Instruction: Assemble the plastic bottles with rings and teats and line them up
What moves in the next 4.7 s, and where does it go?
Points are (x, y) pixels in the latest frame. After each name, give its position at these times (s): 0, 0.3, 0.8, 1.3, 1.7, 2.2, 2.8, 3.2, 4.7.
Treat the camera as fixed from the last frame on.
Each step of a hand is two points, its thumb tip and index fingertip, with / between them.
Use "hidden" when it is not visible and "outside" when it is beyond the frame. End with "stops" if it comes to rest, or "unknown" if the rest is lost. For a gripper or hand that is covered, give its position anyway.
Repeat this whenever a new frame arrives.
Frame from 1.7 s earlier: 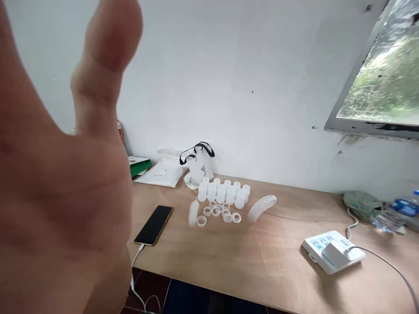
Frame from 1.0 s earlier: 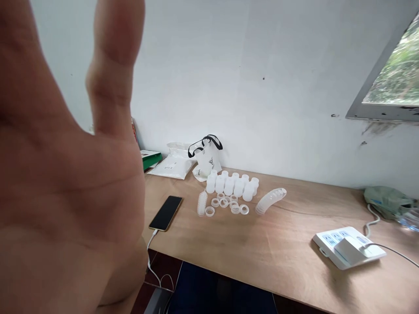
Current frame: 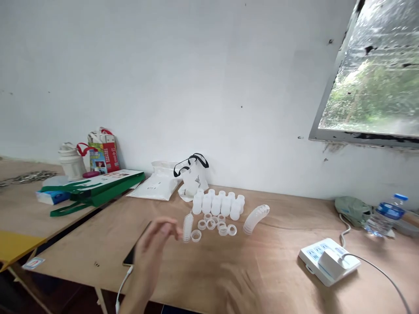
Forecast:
white plastic bottle: (226, 207) (226, 207) (226, 207) (226, 207) (226, 208) (227, 210) (215, 258) stops
white plastic bottle: (231, 197) (231, 197) (231, 197) (231, 197) (231, 197) (230, 200) (218, 242) stops
translucent screw ring: (223, 230) (223, 230) (223, 230) (223, 230) (223, 230) (223, 230) hidden hidden (228, 245)
translucent screw ring: (232, 229) (232, 229) (232, 229) (232, 229) (232, 229) (232, 229) (232, 229) (232, 229) (238, 239)
left hand: (171, 225)/(176, 227) (213, 248)/(213, 255) (187, 223)/(187, 226) (189, 222)/(181, 208) (198, 234)/(199, 229) (212, 240)/(215, 241) (223, 281)/(216, 226) (226, 279)/(216, 228) (225, 276)/(215, 230)

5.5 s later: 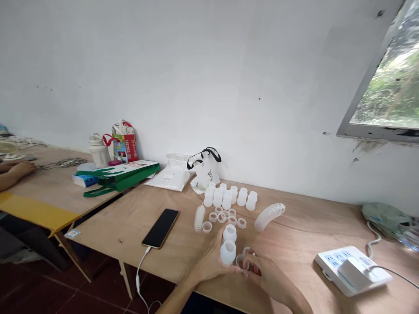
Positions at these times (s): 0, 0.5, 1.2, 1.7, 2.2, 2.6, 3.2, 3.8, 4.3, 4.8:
translucent screw ring: (241, 262) (240, 262) (235, 292) (232, 284) (228, 279) (208, 262) (215, 257) (215, 261) stops
translucent screw ring: (247, 253) (243, 251) (237, 274) (227, 262) (219, 253) (214, 248) (209, 242) (212, 239) (215, 240) (216, 240)
left hand: (240, 276)/(227, 224) (242, 274)/(225, 220) (231, 310)/(233, 271) (241, 311)/(239, 298) (234, 297)/(229, 299) (213, 273)/(210, 272) (216, 265)/(219, 264) (217, 260)/(218, 261) (214, 240)/(216, 242) (217, 235)/(218, 239)
right hand: (247, 272)/(245, 275) (243, 273)/(241, 275) (242, 306)/(242, 307) (242, 301)/(240, 295) (243, 299)/(234, 284) (252, 275)/(242, 270) (252, 259)/(254, 259) (230, 264)/(233, 230) (246, 246)/(257, 219) (270, 228)/(294, 212)

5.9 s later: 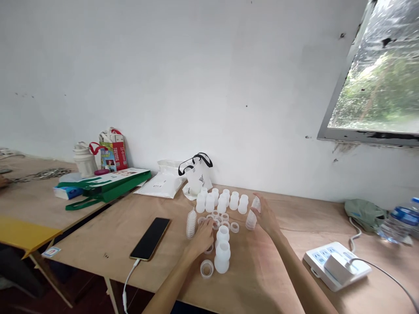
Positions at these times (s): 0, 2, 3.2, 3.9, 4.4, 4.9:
clear dome cap: hidden (253, 243) (245, 267) stops
clear silicone teat: hidden hidden hidden hidden (193, 234) (197, 245)
clear silicone teat: hidden hidden hidden hidden (193, 236) (197, 247)
left hand: (208, 233)/(217, 228) (192, 225)/(195, 213) (189, 222)/(190, 217) (188, 221)/(189, 213) (196, 238)/(199, 227) (195, 253)/(204, 244)
right hand: (253, 207)/(253, 193) (249, 246)/(251, 237) (240, 276)/(233, 259) stops

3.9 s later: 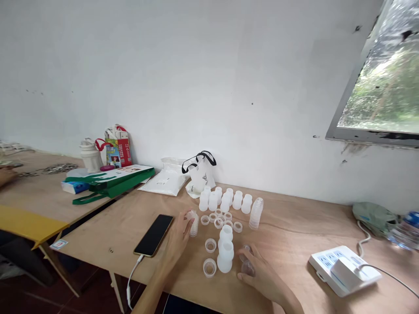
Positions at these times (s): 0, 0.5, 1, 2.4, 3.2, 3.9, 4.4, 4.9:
stack of clear teats: (194, 223) (194, 221) (194, 221) (194, 224) (196, 212) stops
clear dome cap: (247, 268) (249, 267) (248, 268) (249, 267) (247, 261) (248, 257) stops
clear silicone teat: hidden (196, 232) (200, 243) (200, 241) (200, 241) (200, 241) (200, 235) (197, 232)
clear silicone teat: hidden (196, 233) (200, 244) (200, 242) (200, 242) (200, 242) (200, 238) (199, 234)
left hand: (192, 219)/(193, 211) (200, 236)/(203, 225) (198, 251)/(207, 243) (193, 235)/(191, 225) (196, 221)/(196, 215) (189, 242)/(195, 230) (201, 240)/(203, 234) (200, 235)/(202, 230)
right hand: (243, 278)/(237, 262) (244, 278)/(236, 261) (243, 277)/(236, 261) (243, 276)/(237, 262) (242, 266)/(236, 252) (242, 260)/(242, 234) (242, 260)/(240, 238) (242, 259)/(240, 238)

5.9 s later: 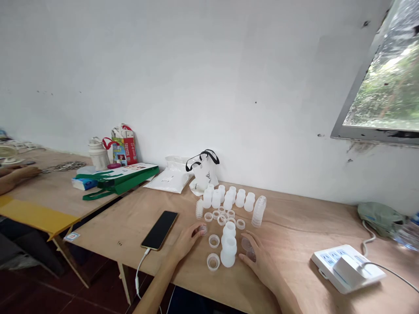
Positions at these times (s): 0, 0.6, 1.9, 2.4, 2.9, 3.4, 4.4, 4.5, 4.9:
white plastic bottle: (228, 252) (228, 252) (231, 248) (231, 242) stops
translucent screw ring: (213, 262) (213, 262) (213, 262) (213, 262) (215, 252) (215, 240) stops
clear silicone teat: (201, 230) hidden (198, 240) stops
left hand: (203, 230)/(206, 226) (202, 224)/(203, 223) (202, 228)/(203, 234) (200, 225)/(196, 239) stops
right hand: (244, 254)/(241, 236) (224, 274)/(222, 279) (216, 262)/(229, 283) (219, 258)/(227, 275) (218, 262)/(225, 279) (214, 267)/(210, 273) (261, 246)/(268, 260) (264, 248)/(267, 260) (258, 247)/(261, 259)

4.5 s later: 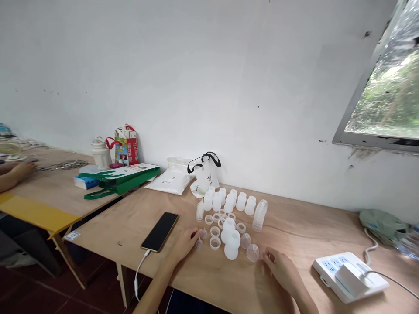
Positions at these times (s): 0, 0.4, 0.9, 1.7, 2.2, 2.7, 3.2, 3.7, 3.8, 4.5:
translucent screw ring: (215, 243) (215, 243) (215, 243) (215, 243) (215, 243) (215, 244) (209, 241) (226, 244) (228, 239) (232, 249)
clear silicone teat: (199, 242) (199, 242) (199, 242) (200, 245) (202, 248) (207, 249) (208, 247) (226, 252) (228, 249) (235, 256)
left hand: (201, 230)/(198, 242) (201, 230)/(198, 242) (201, 230)/(198, 242) (206, 237)/(201, 243) (207, 254)/(214, 237) (211, 257)/(214, 254) (211, 250)/(210, 246) (234, 251)/(229, 248) (236, 252)/(233, 247) (234, 248)/(231, 254)
right hand: (265, 253)/(268, 265) (259, 252)/(261, 265) (259, 252)/(261, 263) (260, 252)/(261, 264) (260, 252)/(261, 263) (259, 250)/(262, 264) (257, 253)/(256, 263) (229, 268)/(226, 260) (231, 265)/(228, 259) (241, 263)/(236, 264)

